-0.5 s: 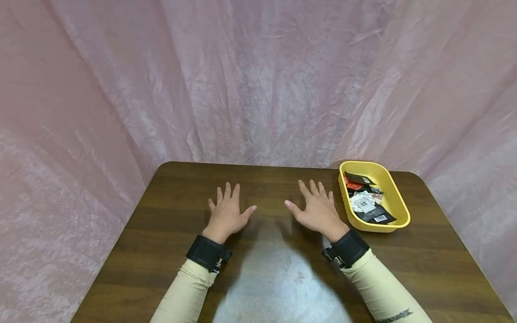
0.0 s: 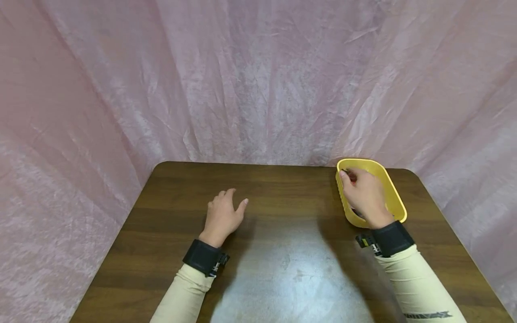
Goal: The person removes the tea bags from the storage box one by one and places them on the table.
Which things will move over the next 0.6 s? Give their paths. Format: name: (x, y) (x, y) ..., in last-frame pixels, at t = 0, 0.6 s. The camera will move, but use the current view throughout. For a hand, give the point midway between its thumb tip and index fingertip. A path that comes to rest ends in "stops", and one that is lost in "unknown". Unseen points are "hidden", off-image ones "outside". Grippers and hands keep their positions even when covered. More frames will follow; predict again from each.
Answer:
left hand: (239, 195) (235, 209)
right hand: (340, 171) (389, 188)

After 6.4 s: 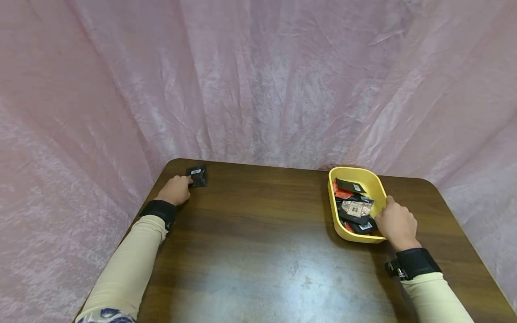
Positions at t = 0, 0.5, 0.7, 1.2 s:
left hand: (189, 186) (188, 185) (198, 180) (276, 179)

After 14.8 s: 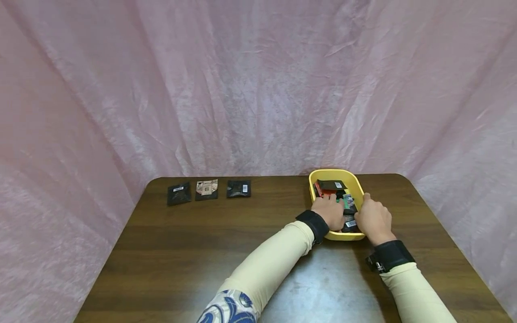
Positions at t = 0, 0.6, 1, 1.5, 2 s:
left hand: (342, 208) (340, 210) (339, 208) (338, 200) (325, 194)

